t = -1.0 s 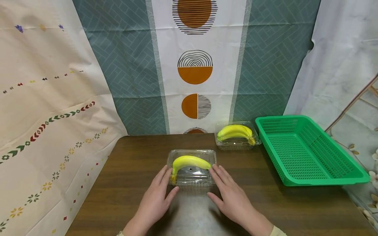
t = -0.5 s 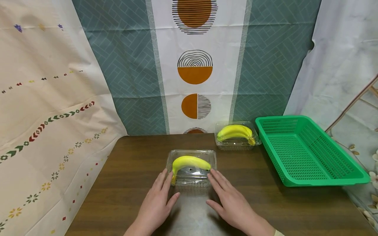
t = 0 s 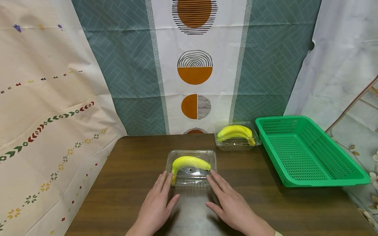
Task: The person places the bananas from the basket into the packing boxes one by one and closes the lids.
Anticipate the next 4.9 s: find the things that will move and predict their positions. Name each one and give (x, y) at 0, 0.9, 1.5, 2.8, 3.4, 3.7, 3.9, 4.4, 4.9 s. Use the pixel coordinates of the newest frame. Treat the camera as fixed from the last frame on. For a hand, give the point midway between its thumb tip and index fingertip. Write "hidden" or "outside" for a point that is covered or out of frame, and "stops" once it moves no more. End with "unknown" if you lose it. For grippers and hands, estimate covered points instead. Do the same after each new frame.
clear plastic box with a banana: (191, 168) (192, 164) (192, 159) (192, 148) (193, 144) (193, 142) (193, 141) (194, 139) (194, 137)
right hand: (204, 190) (205, 185) (206, 177) (206, 162) (206, 156) (206, 154) (206, 152) (206, 150) (206, 147)

